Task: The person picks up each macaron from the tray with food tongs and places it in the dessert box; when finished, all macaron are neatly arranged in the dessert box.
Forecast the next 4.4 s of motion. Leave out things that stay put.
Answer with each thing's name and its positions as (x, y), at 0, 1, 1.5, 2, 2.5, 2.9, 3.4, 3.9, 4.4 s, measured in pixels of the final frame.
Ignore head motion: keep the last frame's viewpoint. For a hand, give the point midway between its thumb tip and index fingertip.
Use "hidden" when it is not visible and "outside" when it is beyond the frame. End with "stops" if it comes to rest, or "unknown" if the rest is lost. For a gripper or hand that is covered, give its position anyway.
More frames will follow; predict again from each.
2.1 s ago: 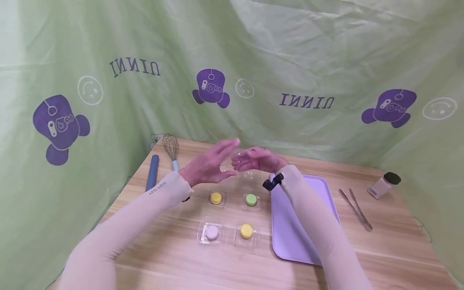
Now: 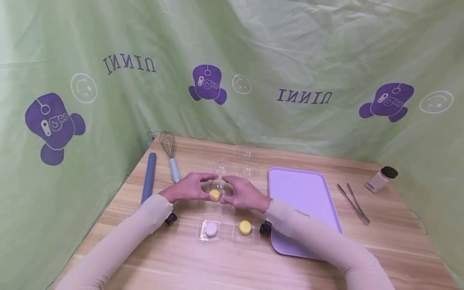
left hand: (217, 189) (215, 192) (213, 194) (213, 195) (213, 194) (214, 193) (220, 176) (233, 148) (243, 130)
right hand: (220, 190) (219, 194) (217, 197) (217, 197) (217, 196) (219, 194) (225, 177) (244, 149) (261, 131)

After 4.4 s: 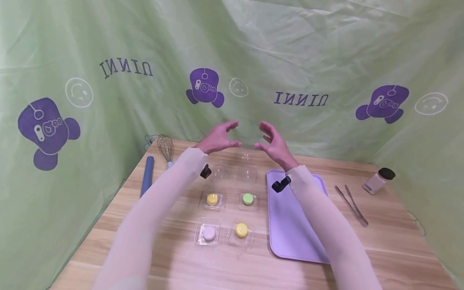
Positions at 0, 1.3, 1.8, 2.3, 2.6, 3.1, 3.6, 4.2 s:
clear plastic dome lid: (246, 156) (246, 156) (247, 156) (247, 156) (249, 151) (251, 138) (248, 155) (246, 163)
left hand: (240, 133) (239, 153) (239, 154) (240, 154) (242, 149) (243, 133) (239, 142) (243, 158)
right hand: (259, 133) (255, 153) (254, 154) (254, 153) (255, 148) (258, 139) (254, 151) (253, 160)

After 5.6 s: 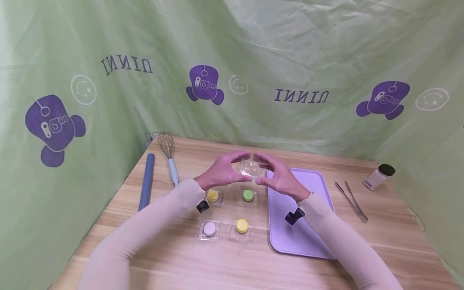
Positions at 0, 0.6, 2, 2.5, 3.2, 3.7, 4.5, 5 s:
clear plastic dome lid: (252, 168) (252, 186) (248, 194) stops
left hand: (251, 168) (250, 186) (247, 198) (247, 198) (246, 196) (246, 191) (234, 158) (215, 143)
right hand: (255, 169) (255, 187) (252, 198) (252, 198) (251, 198) (253, 193) (258, 157) (245, 144)

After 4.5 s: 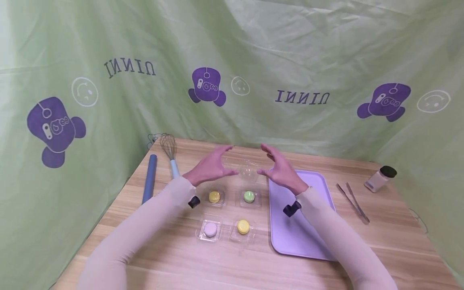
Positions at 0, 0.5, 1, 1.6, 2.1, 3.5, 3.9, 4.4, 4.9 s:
clear plastic dome lid: (221, 170) (221, 170) (221, 170) (222, 169) (223, 169) (226, 160) (228, 153) (229, 160) (229, 160)
left hand: (236, 159) (217, 144) (215, 159) (221, 169) (220, 169) (223, 156) (220, 149) (225, 155) (224, 158)
right hand: (259, 159) (247, 146) (233, 153) (226, 165) (227, 166) (229, 158) (234, 149) (234, 154) (233, 157)

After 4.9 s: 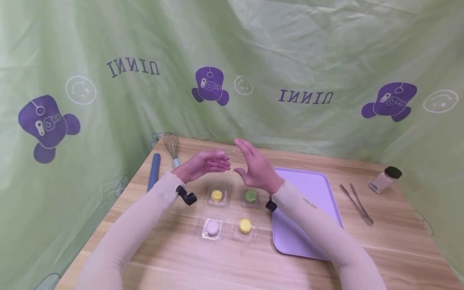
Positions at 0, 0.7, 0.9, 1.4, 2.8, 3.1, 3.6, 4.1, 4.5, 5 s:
clear plastic dome lid: (231, 159) (227, 176) (226, 182) (220, 206) (212, 228) (211, 229) (210, 230) (210, 224) stops
left hand: (226, 157) (226, 177) (225, 183) (219, 204) (211, 229) (209, 231) (208, 231) (209, 227) stops
right hand: (235, 156) (234, 177) (230, 183) (222, 205) (214, 230) (213, 232) (212, 232) (212, 228) stops

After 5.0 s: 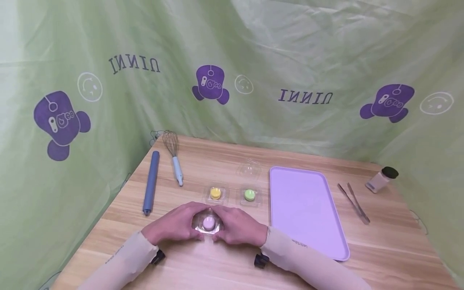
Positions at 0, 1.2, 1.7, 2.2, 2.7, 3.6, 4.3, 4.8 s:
clear plastic dome lid: (249, 169) (249, 169) (249, 169) (249, 169) (249, 169) (251, 168) (251, 168) (251, 158)
left hand: (207, 224) (205, 169) (221, 127) (235, 130) (244, 145) (249, 163) (247, 170) (247, 155)
right hand: (210, 225) (250, 172) (279, 132) (282, 133) (271, 151) (254, 169) (253, 170) (262, 152)

